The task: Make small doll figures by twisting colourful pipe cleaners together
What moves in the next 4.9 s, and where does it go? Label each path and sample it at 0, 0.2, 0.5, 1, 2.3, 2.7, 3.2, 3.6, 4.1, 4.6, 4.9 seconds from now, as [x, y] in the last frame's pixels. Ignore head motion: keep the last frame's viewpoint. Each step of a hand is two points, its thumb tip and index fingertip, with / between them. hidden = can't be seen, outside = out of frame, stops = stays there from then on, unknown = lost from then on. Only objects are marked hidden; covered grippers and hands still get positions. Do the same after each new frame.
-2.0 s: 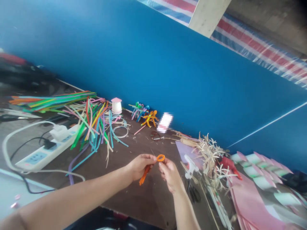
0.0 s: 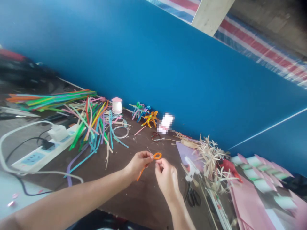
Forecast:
orange looped pipe cleaners: [147, 164] [150, 161] [152, 161] [154, 170] [150, 164] [153, 170] [154, 179] [151, 164] [153, 168] stops
thin metal wire: [154, 160] [155, 160] [156, 163] [157, 169] [155, 158] [158, 162] [160, 166] [155, 154] [156, 161] stops
left hand: [156, 157]/[152, 159] [156, 156]/[154, 159] [154, 160]/[155, 163] [157, 172]/[156, 173] [157, 158]/[155, 158] [159, 162]/[159, 159] [161, 167]/[159, 168] [155, 154]/[154, 154] [157, 159]/[156, 159] stops
right hand: [158, 164]/[155, 165] [158, 164]/[155, 165] [161, 167]/[157, 165] [160, 166]/[160, 166] [157, 159]/[155, 159] [158, 162]/[156, 164] [162, 168]/[160, 174] [163, 164]/[163, 159] [156, 161]/[153, 164] stops

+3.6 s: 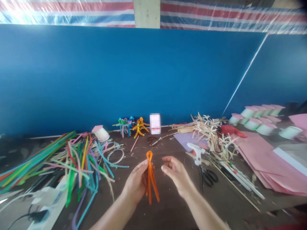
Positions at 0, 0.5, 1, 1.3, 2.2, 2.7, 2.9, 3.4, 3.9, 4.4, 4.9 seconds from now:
orange looped pipe cleaners: [151, 174] [154, 176] [154, 178] [154, 177] [152, 179] [152, 177] [157, 182] [152, 181] [153, 179] [155, 179] [157, 181]
thin metal wire: [150, 162] [154, 167] [154, 168] [155, 169] [154, 167] [157, 175] [159, 179] [153, 169] [153, 166] [157, 168] [158, 170]
left hand: [150, 162]/[150, 162] [153, 166]/[155, 166] [154, 167]/[154, 168] [155, 167]/[155, 168] [155, 167]/[154, 170] [156, 177]/[158, 179] [159, 185]/[159, 186] [154, 168]/[152, 170] [153, 166]/[153, 167] [157, 169]/[155, 170] [159, 170]/[157, 171]
right hand: [161, 167]/[161, 162] [153, 169]/[153, 172] [154, 170]/[154, 175] [156, 171]/[153, 174] [161, 169]/[159, 173] [162, 173]/[161, 179] [160, 177]/[162, 179] [156, 168]/[158, 172] [168, 165]/[163, 161] [162, 168]/[159, 171] [164, 164]/[161, 162]

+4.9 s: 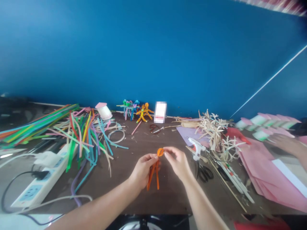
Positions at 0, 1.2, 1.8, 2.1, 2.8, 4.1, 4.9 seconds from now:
orange looped pipe cleaners: [155, 167] [154, 162] [153, 158] [153, 159] [153, 156] [151, 161] [155, 164]
left hand: [159, 157]/[157, 158] [157, 156]/[155, 156] [152, 150]/[152, 148] [151, 148]/[152, 145] [154, 150]/[156, 150] [155, 160]/[159, 158] [158, 166]/[158, 170]
right hand: [165, 153]/[162, 150] [164, 152]/[159, 144] [158, 157]/[157, 161] [156, 158]/[151, 166] [152, 163]/[150, 166] [160, 159]/[158, 164] [163, 161]/[158, 155]

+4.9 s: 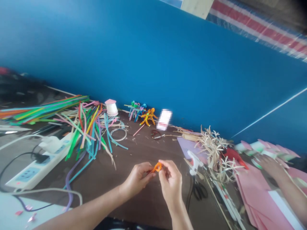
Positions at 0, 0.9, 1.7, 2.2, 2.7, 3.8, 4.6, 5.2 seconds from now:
orange looped pipe cleaners: [153, 170] [148, 170] [143, 175] [142, 177] [141, 172] [144, 164] [150, 164] [149, 169]
light blue pipe cleaner: [112, 138] [112, 138] [112, 138] [112, 138] [112, 138] hidden hidden [166, 164]
thin metal wire: hidden [151, 177] hidden hidden hidden hidden [159, 159] hidden
left hand: [156, 173]/[156, 177] [152, 171]/[155, 173] [151, 170]/[153, 167] [149, 169]/[149, 173] [149, 165]/[150, 168] [151, 163]/[148, 168] [156, 154]/[158, 157] [157, 160]/[158, 164]
right hand: [163, 169]/[158, 162] [162, 170]/[155, 164] [158, 165]/[155, 162] [151, 165]/[149, 169] [151, 163]/[149, 167] unknown

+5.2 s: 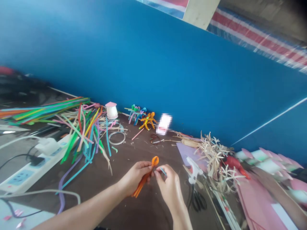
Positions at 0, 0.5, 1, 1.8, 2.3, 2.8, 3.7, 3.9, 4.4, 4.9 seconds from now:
orange looped pipe cleaners: [146, 176] [150, 169] [146, 175] [147, 169] [149, 170] [147, 168] [147, 171] stops
light blue pipe cleaner: [164, 171] [160, 171] [162, 172] [164, 171] [165, 174] [167, 169] [157, 171] [157, 171] [157, 171] hidden
left hand: [155, 167]/[155, 170] [154, 168]/[151, 179] [152, 169]/[153, 177] [151, 167]/[149, 176] [151, 167]/[148, 177] [149, 165]/[150, 172] [151, 168]/[148, 171] [151, 169]/[148, 171] [151, 169]/[148, 173] [151, 170]/[148, 174]
right hand: [158, 171]/[156, 172] [159, 172]/[155, 174] [159, 172]/[156, 175] [157, 174]/[156, 171] [156, 174]/[155, 177] [164, 171]/[163, 166] [156, 172]/[153, 172] [156, 172]/[153, 173] [155, 172]/[152, 175] [154, 174]/[152, 176]

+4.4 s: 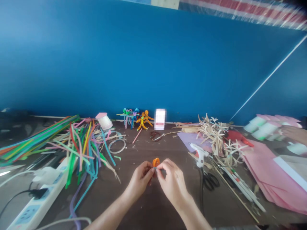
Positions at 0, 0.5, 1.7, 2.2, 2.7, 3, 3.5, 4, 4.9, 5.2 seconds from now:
orange looped pipe cleaners: [153, 170] [154, 170] [153, 169] [150, 171] [149, 174] [144, 180] [144, 179] [144, 180] [144, 180] [144, 182]
light blue pipe cleaner: [158, 169] hidden [158, 169] [171, 172] [185, 174] stops
thin metal wire: hidden hidden hidden hidden hidden [151, 164] [156, 175] stops
left hand: [156, 167]/[154, 171] [156, 168]/[154, 173] [153, 169]/[155, 170] [151, 172]/[153, 173] [153, 172]/[150, 178] [155, 168]/[151, 174] [154, 169]/[151, 175] stops

